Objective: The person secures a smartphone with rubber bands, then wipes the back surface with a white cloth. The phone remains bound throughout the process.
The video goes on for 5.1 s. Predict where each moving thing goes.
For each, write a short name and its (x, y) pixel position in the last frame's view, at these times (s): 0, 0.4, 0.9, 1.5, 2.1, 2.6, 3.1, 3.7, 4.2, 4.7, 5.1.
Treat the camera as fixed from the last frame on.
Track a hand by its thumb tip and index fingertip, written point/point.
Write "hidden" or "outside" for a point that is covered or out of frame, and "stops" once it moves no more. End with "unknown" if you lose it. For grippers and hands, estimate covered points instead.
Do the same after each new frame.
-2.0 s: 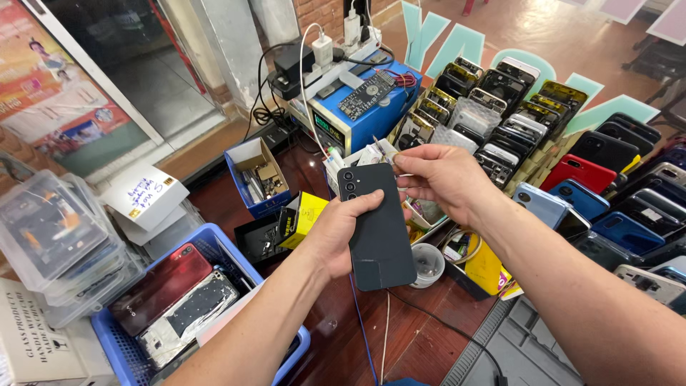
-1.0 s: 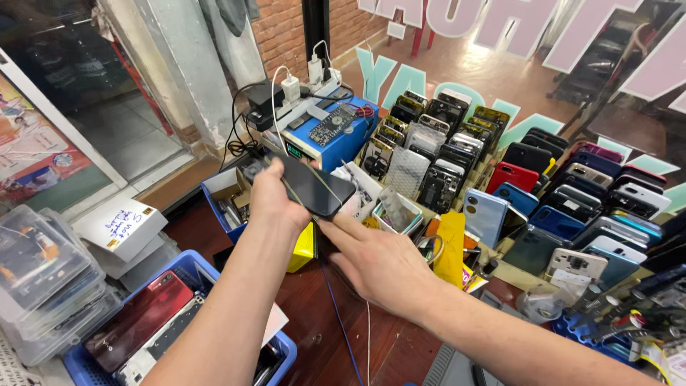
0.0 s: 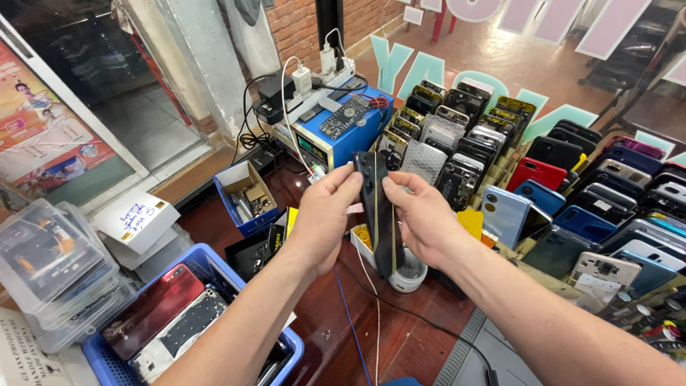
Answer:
dark smartphone: (379, 214) (396, 218) (417, 237) (441, 280) (449, 217) (449, 187) (374, 265) (449, 249) (415, 186) (410, 196) (412, 187)
black multi-head charging cable: (429, 323) (429, 323) (434, 319) (473, 358) (345, 250) (373, 216) (356, 237) (330, 271) (358, 297) (365, 304) (364, 304)
small yellow cardboard box: (290, 225) (290, 225) (290, 225) (290, 225) (290, 225) (315, 278) (309, 307) stops
yellow rubber band: (392, 227) (410, 254) (429, 272) (472, 305) (471, 255) (472, 236) (436, 291) (488, 276) (422, 201) (416, 213) (415, 216)
left hand: (360, 174)/(374, 165) (360, 178)/(361, 176) (346, 272)/(356, 263) (385, 239)/(380, 242) (291, 235)/(278, 235) (301, 286)/(301, 283) (366, 199)/(383, 224) (299, 170)/(309, 176) (376, 214)/(388, 228) (385, 221)/(392, 233) (385, 226)/(392, 238)
right hand: (389, 182)/(382, 178) (371, 204)/(362, 201) (402, 218)/(393, 223) (437, 245)/(407, 257) (465, 179)/(428, 188) (450, 152)/(414, 157) (362, 275)/(339, 276) (440, 223)/(405, 229) (442, 156)/(407, 162) (435, 173)/(398, 175) (428, 161)/(399, 167)

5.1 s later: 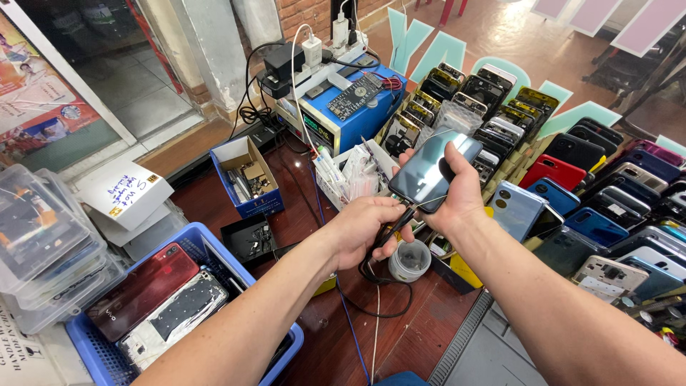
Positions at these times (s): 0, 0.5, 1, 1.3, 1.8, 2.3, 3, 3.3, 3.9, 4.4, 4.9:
dark smartphone: (433, 169) (426, 174) (373, 169) (364, 172) (364, 178) (363, 178) (377, 162) (375, 161) (373, 167) (365, 180) (357, 191)
yellow rubber band: (432, 199) (425, 208) (391, 208) (389, 213) (392, 218) (389, 218) (393, 206) (394, 207) (395, 212) (387, 226) (382, 233)
left hand: (402, 207)/(407, 219) (402, 214)/(411, 222) (359, 201)/(361, 202) (352, 190)/(355, 185) (349, 172)/(354, 167) (349, 172)/(358, 162) (361, 198)/(368, 197) (360, 200)/(367, 196) (348, 189)/(353, 183) (344, 169)/(344, 158) (328, 145)/(339, 155)
right hand: (454, 144)/(421, 148) (433, 140)/(397, 154) (382, 174)/(377, 176) (377, 181)/(371, 180) (374, 187)/(369, 184) (390, 166)/(372, 171) (383, 179)/(379, 179) (383, 180)/(377, 178) (383, 187)/(375, 186) (374, 202)/(369, 197) (369, 209)/(362, 207)

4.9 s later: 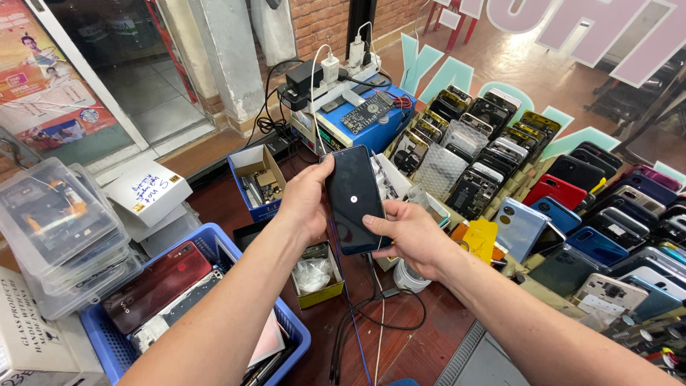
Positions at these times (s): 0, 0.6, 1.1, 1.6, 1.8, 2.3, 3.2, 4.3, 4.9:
dark smartphone: (356, 200) (360, 197) (324, 203) (323, 201) (331, 204) (345, 217) (392, 224) (365, 198) (377, 219)
black multi-head charging cable: (377, 296) (375, 292) (381, 301) (352, 293) (356, 298) (362, 309) (370, 324) (364, 310) (370, 322)
yellow rubber band: (379, 242) (355, 225) (337, 212) (333, 214) (340, 219) (353, 233) (386, 250) (368, 220) (379, 242)
yellow rubber band: hidden hidden hidden hidden hidden (394, 220) (404, 165) (378, 177) (397, 202)
left hand: (329, 156)/(338, 166) (345, 185)/(333, 172) (323, 184)/(340, 186) (315, 180)/(324, 181) (317, 179)/(330, 180) (336, 185)/(343, 192) (396, 190)/(402, 173) (356, 156)/(365, 159) (377, 175)/(383, 184)
right hand: (368, 218)/(360, 216) (362, 216)/(359, 212) (393, 207)/(393, 202) (388, 241)/(382, 237) (390, 231)/(389, 231) (396, 226)/(397, 224) (408, 168)/(405, 168) (400, 188)/(397, 177) (393, 159)/(382, 160)

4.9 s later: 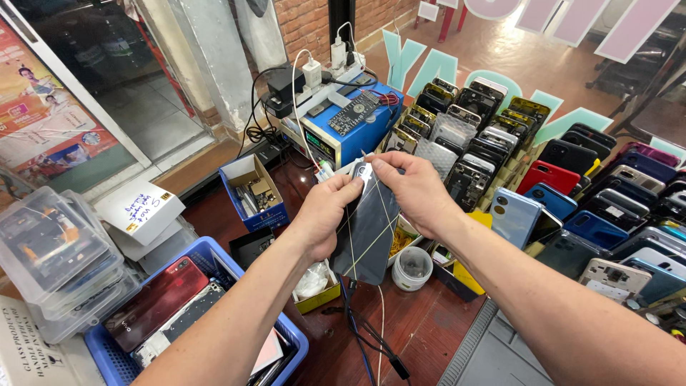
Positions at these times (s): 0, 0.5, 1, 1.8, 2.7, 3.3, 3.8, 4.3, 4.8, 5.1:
dark smartphone: (366, 223) (375, 225) (322, 227) (335, 229) (387, 221) (327, 189) (339, 221) (344, 223) (347, 227) (362, 241)
black multi-head charging cable: (367, 327) (378, 327) (363, 324) (367, 324) (392, 331) (375, 317) (383, 309) (383, 316) (380, 325) (365, 360)
yellow rubber band: (370, 246) (383, 244) (331, 236) (347, 242) (395, 241) (341, 198) (350, 232) (354, 238) (354, 244) (361, 263)
yellow rubber band: (384, 204) (395, 207) (325, 205) (342, 207) (378, 232) (324, 196) (335, 240) (339, 244) (338, 247) (344, 258)
yellow rubber band: hidden hidden hidden hidden hidden hidden hidden (384, 227) (399, 226) (387, 186)
left hand: (361, 179)/(368, 187) (376, 189)/(380, 189) (308, 198)/(316, 202) (334, 196)/(357, 207) (376, 165)/(394, 185) (302, 151)/(324, 160) (331, 201)/(340, 203) (335, 198)/(342, 198) (338, 198)/(345, 196) (371, 211)/(379, 206)
right hand: (375, 162)/(364, 164) (388, 156)/(379, 169) (392, 233)/(394, 229) (379, 219)/(381, 220) (401, 184)/(399, 184) (382, 270)/(383, 255) (393, 254)/(388, 248) (387, 231)/(386, 225) (401, 228)/(400, 224) (392, 178)/(390, 175)

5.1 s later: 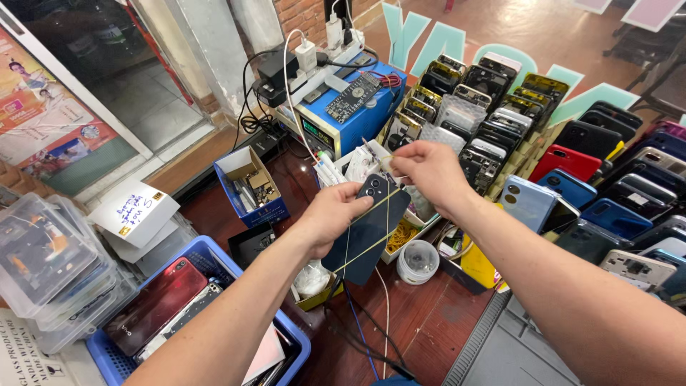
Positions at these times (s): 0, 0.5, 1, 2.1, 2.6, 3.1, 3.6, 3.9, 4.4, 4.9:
dark smartphone: (366, 229) (363, 200) (354, 184) (355, 193) (373, 232) (382, 224) (351, 218) (348, 223) (357, 216) (382, 242)
black multi-head charging cable: (370, 348) (373, 323) (379, 296) (388, 296) (369, 339) (372, 332) (368, 332) (364, 330) (366, 332) (345, 347)
yellow rubber band: (364, 252) (372, 211) (364, 187) (364, 199) (375, 250) (388, 240) (354, 236) (352, 240) (359, 232) (375, 259)
yellow rubber band: (347, 247) (347, 220) (347, 197) (351, 207) (357, 248) (368, 245) (338, 242) (336, 245) (342, 235) (351, 255)
yellow rubber band: (390, 172) (374, 168) (362, 161) (359, 168) (397, 215) (407, 208) (364, 195) (362, 202) (372, 193) (410, 227)
yellow rubber band: hidden hidden hidden hidden hidden hidden hidden hidden (393, 202) (411, 180)
left hand: (373, 199)/(383, 193) (359, 166)/(361, 158) (331, 160)/(344, 156) (337, 176)/(338, 161) (376, 205)/(385, 200) (384, 194)/(385, 187) (350, 186)/(355, 188) (348, 192)/(352, 194) (357, 182)/(361, 189) (399, 211)/(394, 177)
right hand: (396, 163)/(393, 160) (384, 189)/(382, 183) (394, 196)/(382, 192) (382, 230)/(375, 206) (400, 179)/(388, 170) (408, 161)/(400, 166) (401, 228)/(398, 219) (399, 236)/(398, 234) (398, 207)/(396, 202) (416, 175)/(415, 178)

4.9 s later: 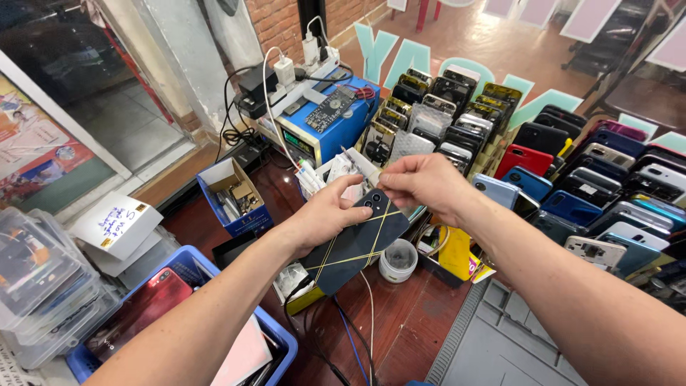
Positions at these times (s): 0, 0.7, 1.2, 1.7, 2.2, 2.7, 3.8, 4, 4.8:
dark smartphone: (355, 243) (349, 225) (351, 235) (344, 237) (338, 225) (348, 222) (355, 227) (356, 222) (353, 193)
black multi-head charging cable: (322, 348) (324, 344) (323, 346) (310, 338) (321, 333) (332, 331) (345, 329) (350, 328) (367, 301)
yellow rubber band: (348, 261) (346, 239) (344, 253) (342, 253) (343, 241) (349, 242) (363, 246) (365, 242) (361, 215)
yellow rubber band: (325, 257) (321, 244) (324, 248) (323, 250) (324, 247) (331, 244) (341, 243) (344, 239) (348, 218)
yellow rubber band: (381, 227) (370, 205) (360, 224) (368, 222) (363, 210) (365, 200) (372, 204) (374, 200) (364, 172)
yellow rubber band: (379, 182) (399, 176) (381, 207) (359, 177) (353, 178) (355, 179) (356, 182) (356, 178) (349, 152)
left hand: (368, 212)/(364, 180) (352, 181)/(363, 182) (357, 188)/(370, 196) (353, 190)/(359, 191) (340, 177)/(345, 170) (339, 173)/(346, 174) (338, 178)/(350, 167) (339, 176)/(351, 161) (338, 192)/(345, 191)
right hand: (384, 177)/(383, 181) (423, 163)/(431, 183) (412, 181)/(398, 189) (362, 185)/(361, 164) (363, 191)/(365, 169) (377, 180)/(371, 170) (381, 182)/(373, 174) (380, 177)/(373, 171) (371, 193)/(364, 195)

